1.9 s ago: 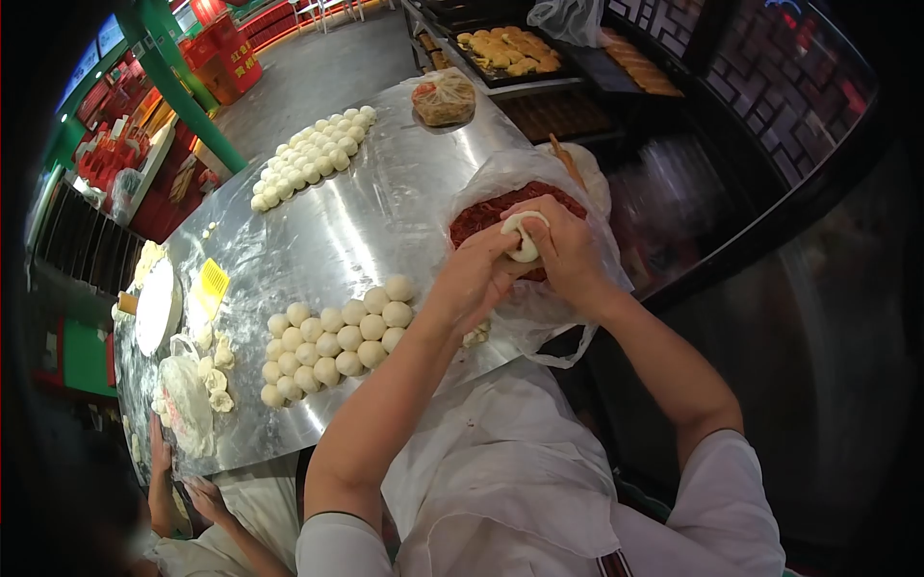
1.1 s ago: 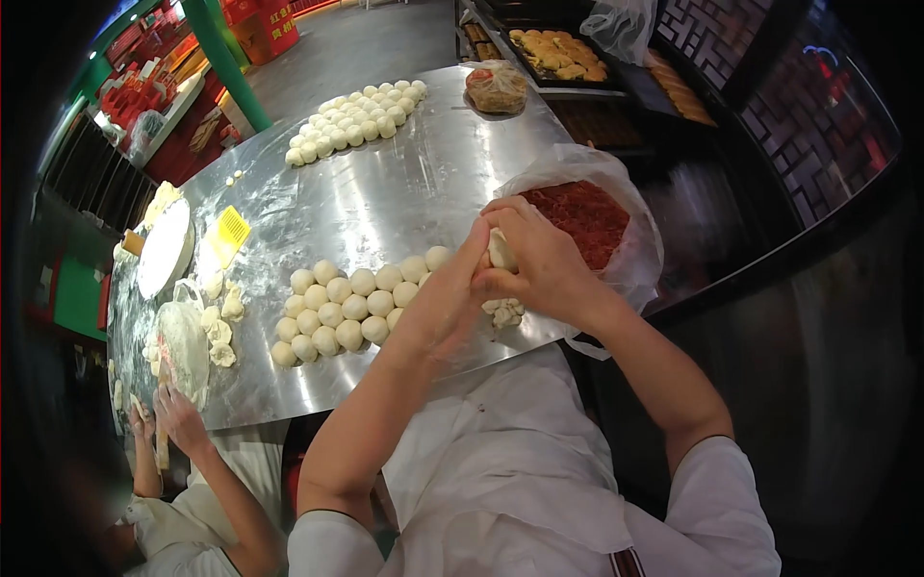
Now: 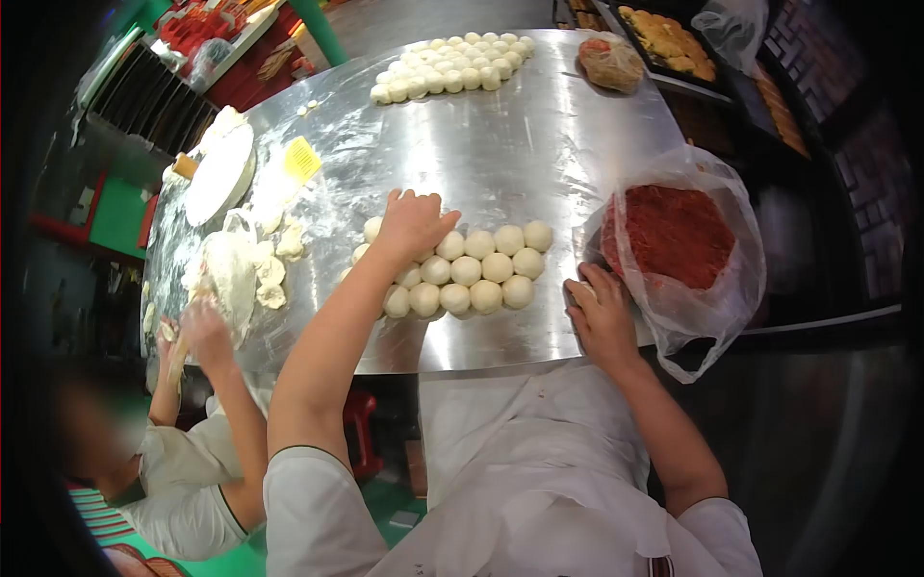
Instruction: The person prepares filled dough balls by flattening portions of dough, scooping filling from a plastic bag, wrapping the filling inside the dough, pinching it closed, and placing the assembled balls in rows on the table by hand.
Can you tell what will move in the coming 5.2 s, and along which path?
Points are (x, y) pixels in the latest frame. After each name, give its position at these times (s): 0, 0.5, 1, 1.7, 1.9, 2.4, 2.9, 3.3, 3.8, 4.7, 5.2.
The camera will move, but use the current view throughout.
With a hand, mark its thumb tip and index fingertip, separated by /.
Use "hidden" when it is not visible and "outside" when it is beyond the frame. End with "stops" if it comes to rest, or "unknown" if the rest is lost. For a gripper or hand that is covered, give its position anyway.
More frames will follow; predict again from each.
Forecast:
white dough ball: (293, 229) (292, 235) (338, 217) (691, 233) (724, 250) (700, 229) (714, 236) (709, 244) (721, 245) (482, 256) (455, 220)
left hand: (460, 213)/(435, 216) (301, 255)/(288, 240) (335, 212)/(349, 204) (682, 217)/(681, 224) (714, 229)/(712, 244) (691, 223)/(695, 217) (707, 245)/(712, 239) (700, 243)/(711, 243) (710, 214)/(718, 249) (449, 211)/(496, 203) (336, 190)/(346, 180)
right hand: (575, 312)/(574, 284) (565, 324)/(564, 285) (664, 264)/(662, 229) (710, 254)/(715, 240) (710, 249)/(716, 234) (714, 247)/(715, 216) (716, 231)/(708, 198) (713, 234)/(703, 220) (718, 228)/(724, 226) (483, 281)/(475, 235) (439, 218)/(457, 214)

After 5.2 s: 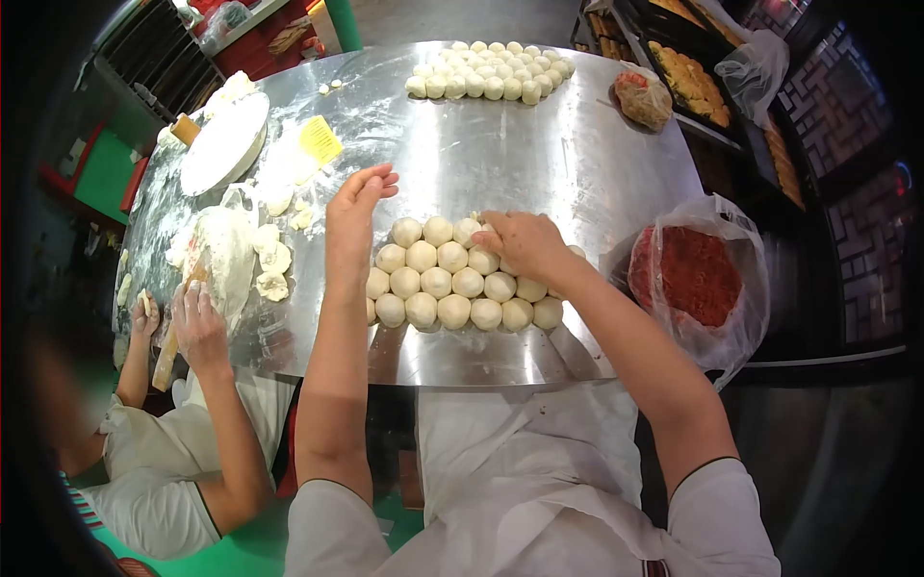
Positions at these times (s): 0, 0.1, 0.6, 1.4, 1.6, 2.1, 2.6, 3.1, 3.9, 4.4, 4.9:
white dough ball: (363, 274) (363, 274) (339, 256) (303, 314) (309, 321) (317, 328) (314, 322) (315, 320) (633, 333) (718, 278) (730, 282)
left hand: (378, 182)/(387, 173) (348, 196)/(356, 184) (341, 257)/(341, 237) (298, 304)/(300, 287) (298, 305)/(300, 288) (301, 307)/(302, 288) (299, 307)/(300, 289) (302, 306)/(302, 287) (612, 310)/(613, 267) (715, 266)/(711, 261) (723, 270)/(723, 270)
right hand: (481, 230)/(495, 228) (491, 215)/(494, 211) (508, 208)/(497, 203) (584, 264)/(582, 257) (611, 319)/(609, 311) (563, 417)/(563, 412) (546, 419)/(544, 417) (600, 336)/(600, 333) (665, 301)/(665, 277) (701, 304)/(703, 293) (720, 289)/(727, 271)

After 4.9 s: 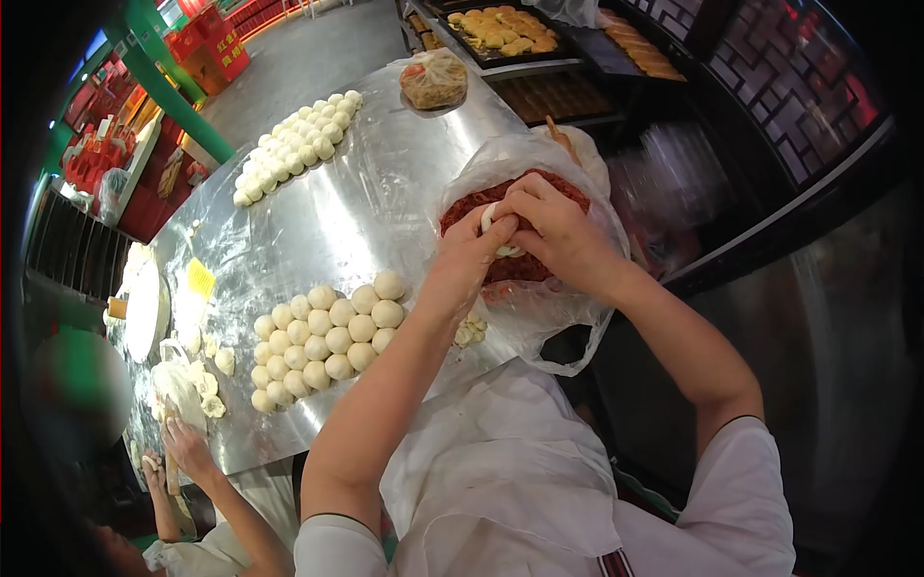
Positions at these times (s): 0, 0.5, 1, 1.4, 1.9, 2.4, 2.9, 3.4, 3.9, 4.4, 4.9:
white dough ball: (501, 231) (499, 222) (528, 230) (511, 247) (441, 278) (346, 344) (368, 383) (309, 326) (340, 287) stops
white dough ball: hidden hidden hidden hidden hidden hidden hidden hidden hidden (209, 359) (394, 260)
left hand: (510, 215)/(523, 211) (509, 213)/(517, 200) (518, 214)/(540, 211) (508, 238)/(522, 230) (404, 247)/(469, 249) (271, 293)/(313, 249) (326, 324)/(387, 333) (292, 290)/(324, 294) (303, 288)/(293, 269) (205, 361)/(206, 354) (403, 257)/(414, 236)
right hand: (513, 239)/(503, 217) (537, 241)/(535, 202) (527, 232)/(516, 197) (509, 245)/(498, 219) (433, 273)/(443, 249) (311, 349)/(323, 332) (364, 364)/(367, 349) (423, 331)/(423, 325) (433, 338)/(428, 325) (461, 287)/(453, 262) (546, 254)/(539, 247)

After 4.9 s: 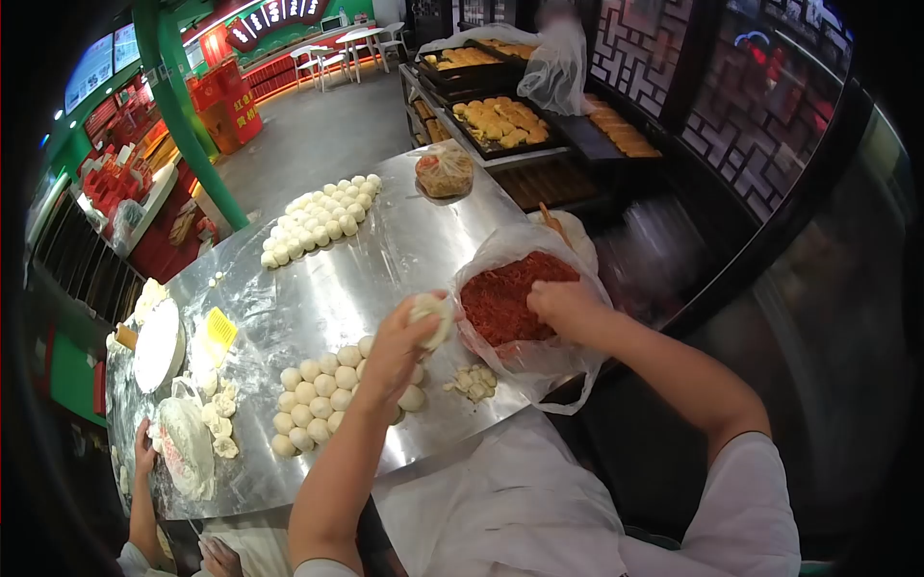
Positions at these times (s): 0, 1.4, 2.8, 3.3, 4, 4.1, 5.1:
white dough ball: (430, 319) (509, 294) (476, 321) (446, 352) (406, 387) (366, 413) (390, 335)
left hand: (439, 315)/(445, 301) (498, 277)/(515, 269) (468, 317)/(482, 309) (435, 345)/(455, 339) (350, 378)/(395, 382) (323, 384)/(350, 353) (305, 344)/(294, 326)
right hand: (545, 318)/(540, 313) (537, 294)/(523, 275) (467, 339)/(460, 298) (439, 356)/(428, 332) (395, 407)/(401, 391) (363, 427)/(359, 406) (452, 394)/(452, 388)

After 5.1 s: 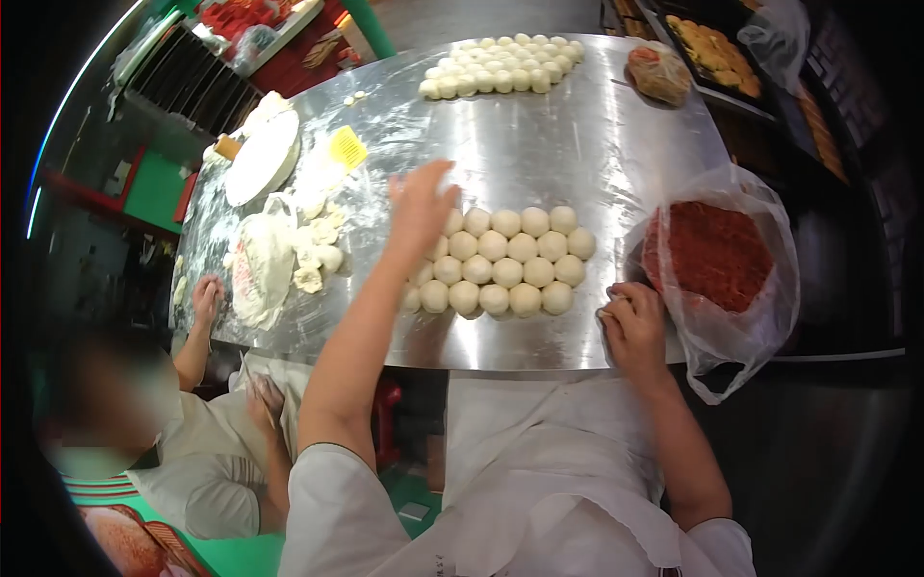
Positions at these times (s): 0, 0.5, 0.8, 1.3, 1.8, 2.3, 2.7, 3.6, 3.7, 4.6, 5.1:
white dough ball: (326, 228) (321, 223) (486, 248) (703, 264) (729, 263) (745, 259) (746, 279) (689, 287) (675, 291) (595, 217) (590, 218)
white dough ball: (331, 258) (331, 258) (331, 258) (331, 258) (331, 258) (331, 258) (331, 258) (331, 258) (331, 258) (331, 258) (351, 236)
left hand: (456, 192)/(449, 167) (327, 217)/(322, 214) (489, 239)/(498, 227) (707, 254)/(711, 253) (735, 253)/(733, 260) (747, 243)/(755, 238) (741, 272)/(756, 268) (656, 236)/(695, 285) (635, 253)/(657, 302) (620, 193)/(602, 193) (357, 241)/(347, 221)
right hand: (608, 318)/(613, 312) (608, 319)/(609, 311) (640, 325)/(645, 296) (718, 287)/(722, 280) (742, 271)/(741, 255) (731, 285)/(754, 234) (736, 278)/(743, 246) (680, 279)/(690, 274) (656, 289)/(660, 284) (610, 319)/(617, 308) (609, 320)/(613, 312)

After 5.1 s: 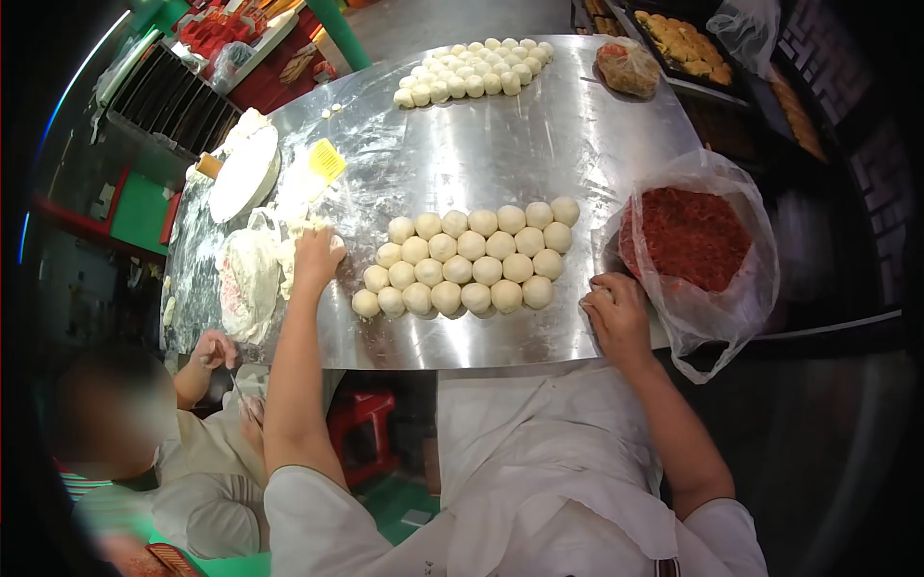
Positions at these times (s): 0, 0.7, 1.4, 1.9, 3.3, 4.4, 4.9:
white dough ball: (333, 245) (432, 211) (708, 246) (705, 238) (732, 252) (535, 275) (505, 333)
left hand: (340, 250)/(329, 232) (422, 198)/(434, 188) (707, 242)/(700, 239) (698, 229)/(701, 224) (709, 238)/(719, 247) (488, 255)/(539, 286) (502, 300)/(527, 280)
right hand: (590, 309)/(593, 300) (653, 270)/(645, 229) (721, 262)/(721, 247) (712, 251)/(711, 231) (706, 264)/(709, 223) (519, 289)/(542, 273) (542, 279)/(514, 244)

